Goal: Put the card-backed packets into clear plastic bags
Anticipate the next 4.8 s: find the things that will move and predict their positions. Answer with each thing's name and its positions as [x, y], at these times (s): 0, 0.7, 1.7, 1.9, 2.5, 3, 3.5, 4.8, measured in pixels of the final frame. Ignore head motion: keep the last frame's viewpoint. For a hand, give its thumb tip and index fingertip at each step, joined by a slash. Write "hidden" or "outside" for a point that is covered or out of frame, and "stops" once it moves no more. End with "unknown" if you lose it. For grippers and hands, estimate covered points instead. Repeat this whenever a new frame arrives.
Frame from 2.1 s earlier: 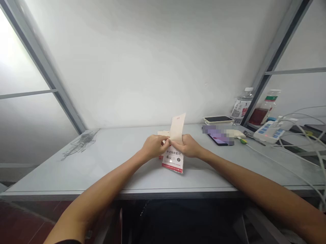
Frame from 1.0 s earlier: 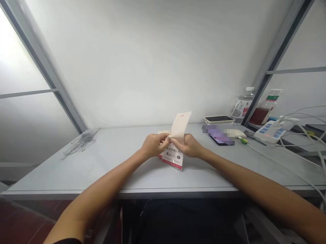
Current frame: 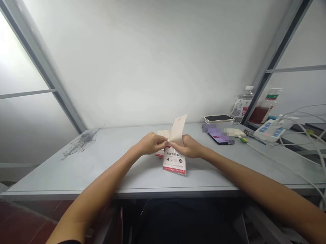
beige and red card packet: [176, 144] [172, 138] [174, 134] [172, 134] [152, 129] [141, 144] stops
beige and red card packet: [162, 146] [162, 146] [162, 146] [162, 146] [162, 146] [162, 146] [166, 144] [171, 141]
clear plastic bag: [176, 144] [174, 138] [175, 132] [174, 131] [186, 133] [196, 142] [193, 144] hidden
left hand: [167, 143]/[162, 151] [165, 134]/[165, 141] [165, 133]/[164, 134] [164, 131]/[162, 134] [146, 125]/[144, 127] [135, 142]/[134, 142] [165, 147]/[158, 148] [166, 136]/[164, 142]
right hand: [172, 146]/[174, 151] [171, 141]/[165, 142] [173, 138]/[168, 134] [173, 136]/[168, 135] [182, 133]/[180, 125] [192, 137]/[195, 127] [181, 137]/[182, 131] [170, 144]/[172, 150]

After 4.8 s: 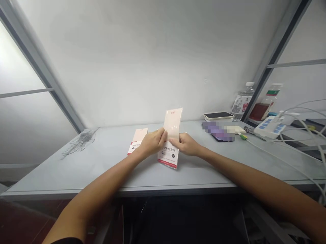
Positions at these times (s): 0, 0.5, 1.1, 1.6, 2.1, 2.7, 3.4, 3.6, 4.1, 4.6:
beige and red card packet: [171, 138] [174, 139] [175, 141] [175, 134] [174, 136] [153, 130] [140, 141] [137, 140] stops
beige and red card packet: [175, 149] [175, 149] [175, 149] [175, 149] [175, 149] [175, 149] [175, 149] [175, 149] [166, 142] [177, 131]
clear plastic bag: [171, 138] [174, 139] [176, 140] [176, 134] [175, 136] [186, 130] [198, 139] [197, 143] stops
clear plastic bag: hidden hidden hidden hidden hidden [167, 143] [167, 143] [167, 143] [166, 142] [177, 131]
left hand: [166, 134]/[164, 140] [167, 135]/[164, 141] [168, 133]/[163, 141] [160, 125]/[160, 134] [163, 132]/[165, 135] [148, 125]/[145, 130] [154, 138]/[145, 140] [167, 147]/[156, 147] [159, 144]/[154, 147] [167, 136]/[164, 138]
right hand: [170, 142]/[172, 148] [169, 138]/[168, 143] [171, 138]/[169, 143] [173, 135]/[168, 134] [172, 134]/[168, 133] [181, 125]/[185, 130] [191, 133]/[198, 128] [192, 130]/[196, 126] [180, 127]/[184, 133] [174, 131]/[177, 139]

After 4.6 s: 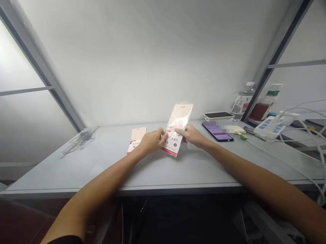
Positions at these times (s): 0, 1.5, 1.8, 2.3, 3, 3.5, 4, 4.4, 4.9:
beige and red card packet: [177, 129] [176, 137] [176, 131] [175, 130] [160, 127] [140, 141] stops
clear plastic bag: [177, 129] [177, 136] [176, 130] [175, 129] [184, 127] [197, 140] [197, 141] [196, 140] [193, 137]
left hand: [167, 135]/[164, 137] [165, 130]/[161, 138] [158, 125]/[158, 133] [164, 129]/[167, 133] [152, 123]/[151, 128] [133, 138]/[132, 137] [154, 137]/[145, 141] [147, 139]/[136, 141] [145, 142]/[135, 141]
right hand: [174, 130]/[177, 138] [173, 138]/[168, 141] [173, 132]/[170, 133] [174, 132]/[170, 131] [182, 126]/[184, 127] [192, 132]/[200, 134] [185, 131]/[191, 136] [189, 135]/[200, 136] [188, 130]/[197, 132]

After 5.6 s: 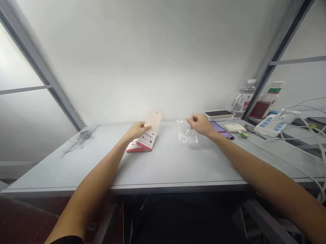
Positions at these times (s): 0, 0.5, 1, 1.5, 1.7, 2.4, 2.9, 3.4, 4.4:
beige and red card packet: [150, 130] [162, 127] [167, 131] [162, 122] [163, 121] [164, 121] [168, 125] [168, 127] [172, 132]
clear plastic bag: [187, 132] [182, 123] [186, 124] [180, 125] [180, 124] [179, 123] [177, 126] [176, 125] [175, 132]
left hand: [153, 128]/[150, 131] [162, 128]/[162, 129] [166, 132]/[168, 132] [160, 124]/[157, 126] [159, 123]/[156, 125] [159, 122]/[156, 123] [165, 126]/[163, 120] [163, 125]/[164, 131] [165, 129]/[159, 132]
right hand: [188, 120]/[193, 125] [180, 124]/[187, 126] [188, 119]/[186, 116] [182, 119]/[174, 122] [181, 119]/[173, 125] [180, 119]/[173, 127] [173, 125]/[169, 135] [174, 129]/[172, 137] [176, 124]/[172, 132]

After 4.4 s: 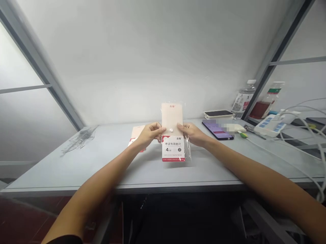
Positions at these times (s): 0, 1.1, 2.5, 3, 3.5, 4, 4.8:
beige and red card packet: [173, 132] [174, 132] [172, 136] [168, 131] [167, 144] stops
clear plastic bag: [176, 132] [175, 131] [173, 135] [169, 132] [167, 144] stops
left hand: [166, 129]/[159, 132] [169, 131]/[167, 134] [169, 134]/[168, 138] [165, 129]/[162, 135] [159, 131]/[153, 131] [145, 140]/[134, 139] [140, 138]/[133, 135]
right hand: [177, 125]/[173, 132] [173, 127]/[170, 132] [171, 132]/[165, 135] [172, 130]/[173, 132] [180, 127]/[183, 126] [190, 134]/[201, 134] [194, 127]/[197, 121]

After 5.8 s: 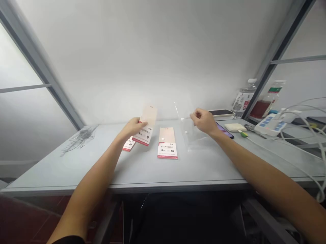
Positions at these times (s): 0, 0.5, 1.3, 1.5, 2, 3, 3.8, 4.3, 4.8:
beige and red card packet: [146, 125] [164, 131] [163, 125] [164, 125] [161, 119] [162, 119] [160, 118] [162, 121] [164, 119]
clear plastic bag: [185, 123] [181, 128] [183, 117] [183, 124] [182, 122] [181, 121] [177, 121] [177, 124] [175, 120]
left hand: [148, 125]/[147, 127] [163, 131]/[161, 138] [164, 126]/[164, 122] [163, 126]/[162, 123] [158, 121]/[156, 121] [159, 120]/[156, 121] [156, 119]/[153, 121] [160, 122]/[156, 116] [163, 125]/[158, 125]
right hand: [192, 116]/[196, 120] [186, 117]/[191, 123] [187, 111]/[187, 116] [184, 114]/[177, 115] [184, 116]/[173, 118] [179, 120]/[172, 123] [172, 129]/[170, 131] [172, 130]/[168, 133] [170, 131]/[166, 134]

